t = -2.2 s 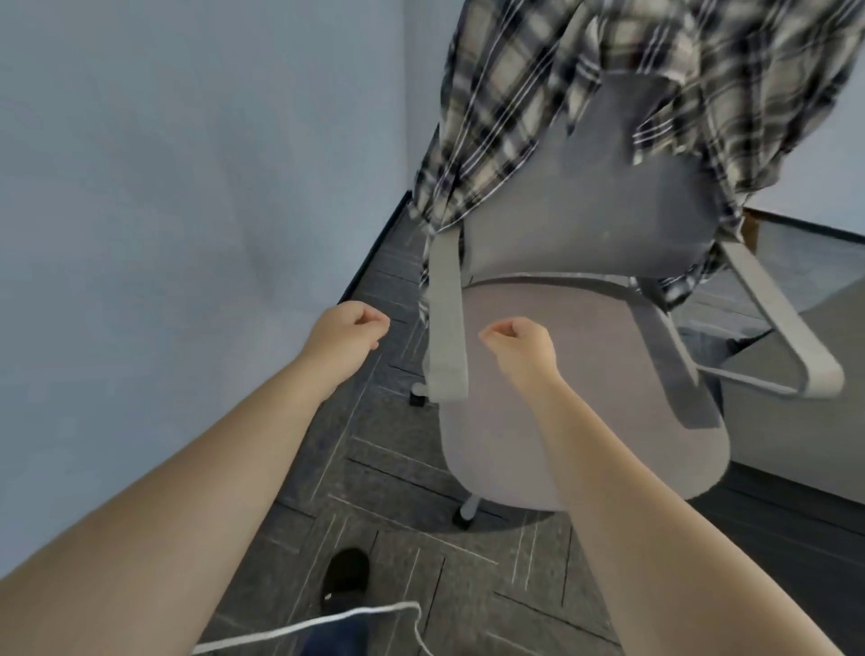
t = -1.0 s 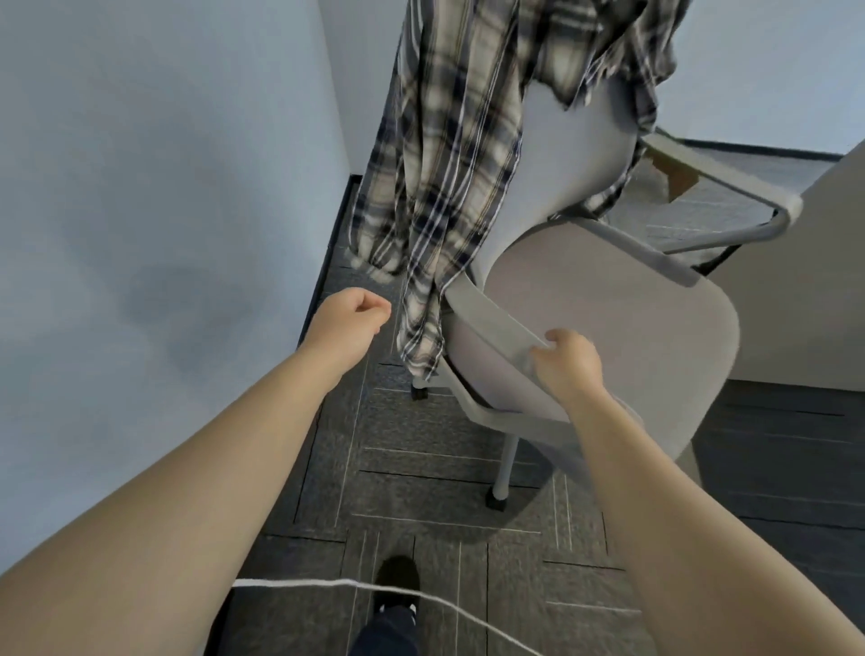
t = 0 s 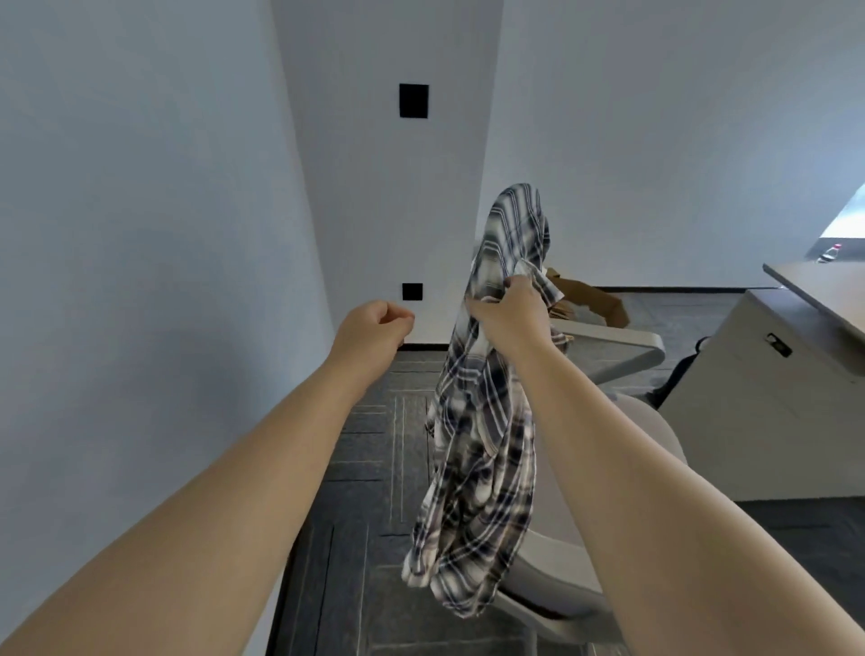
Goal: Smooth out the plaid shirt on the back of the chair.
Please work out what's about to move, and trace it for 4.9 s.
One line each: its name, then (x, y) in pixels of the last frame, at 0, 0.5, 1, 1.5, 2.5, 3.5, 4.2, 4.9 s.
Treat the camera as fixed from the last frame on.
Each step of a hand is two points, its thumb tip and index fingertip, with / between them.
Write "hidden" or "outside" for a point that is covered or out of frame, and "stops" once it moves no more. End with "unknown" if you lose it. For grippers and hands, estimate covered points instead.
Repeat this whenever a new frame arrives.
grey office chair with plaid shirt: (500, 446) (530, 478) (557, 471) (620, 492) (751, 564) outside outside outside
left hand: (410, 314)/(418, 315) (434, 320)/(441, 315) (522, 310)/(497, 260) (623, 367)/(585, 307) (809, 438)/(747, 359) outside outside outside
right hand: (472, 301)/(497, 286) (536, 352)/(543, 334) (580, 336)/(622, 346) (646, 388)/(721, 392) (832, 465)/outside outside outside outside

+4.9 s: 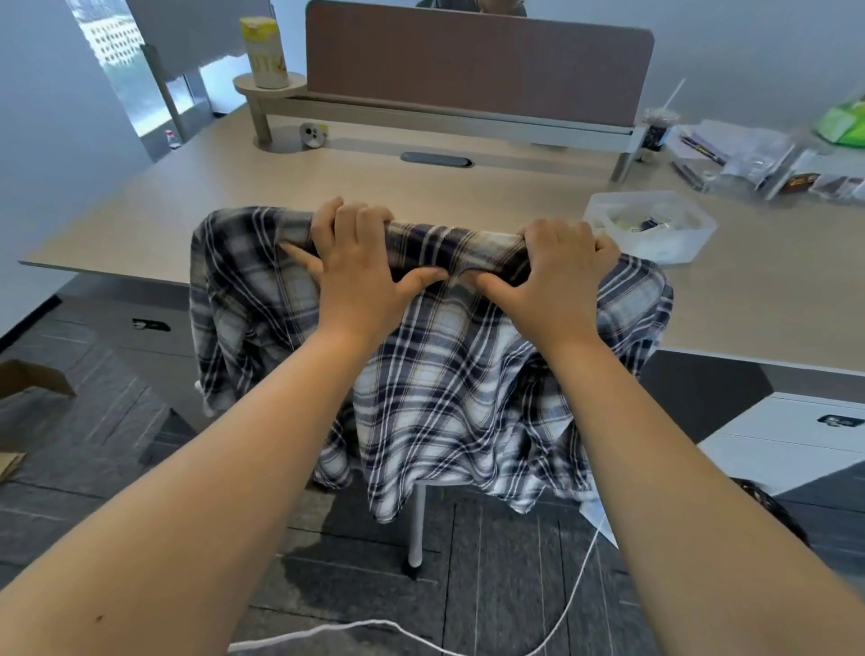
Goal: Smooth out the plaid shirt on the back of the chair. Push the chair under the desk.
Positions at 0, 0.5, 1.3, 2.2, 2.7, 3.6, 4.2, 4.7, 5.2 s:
grey office chair with plaid shirt: (432, 365) (528, 431) stops
left hand: (448, 264)/(385, 226) (668, 439)/(648, 418) unknown
right hand: (465, 266)/(522, 252) (748, 425)/(755, 411) unknown

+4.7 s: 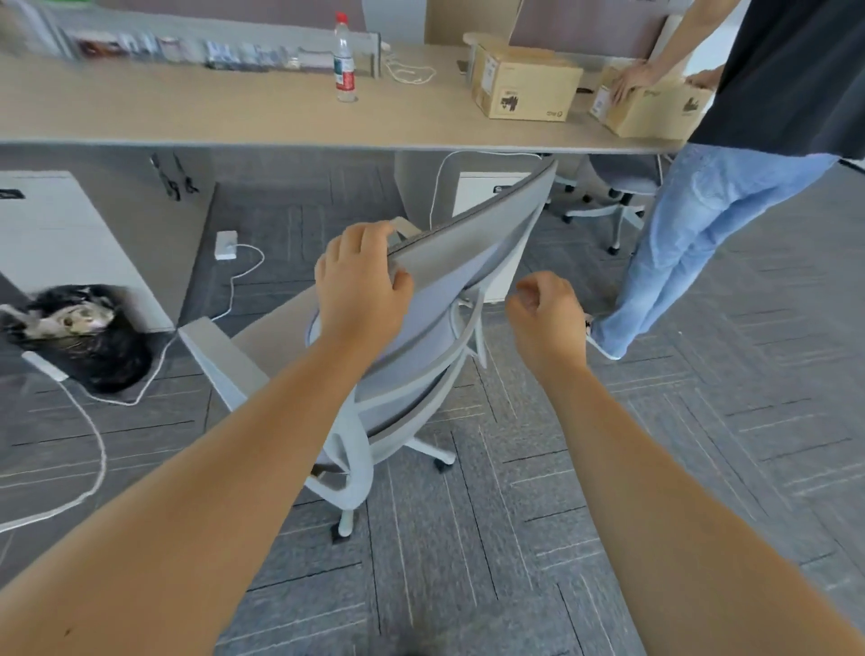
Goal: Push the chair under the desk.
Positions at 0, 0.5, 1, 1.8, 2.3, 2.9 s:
grey mesh office chair: (392, 352) (377, 343) (366, 339) (370, 288) (348, 244) (318, 208)
left hand: (393, 264)/(383, 217) (370, 239)/(329, 234) (354, 245)/(299, 221) (339, 166)/(300, 154) (312, 113)/(281, 105) (281, 77)/(253, 65)
right hand: (513, 293)/(516, 281) (466, 250)/(495, 192) (406, 255)/(437, 218) (380, 184)/(412, 155) (348, 129)/(377, 108) (315, 89)/(337, 74)

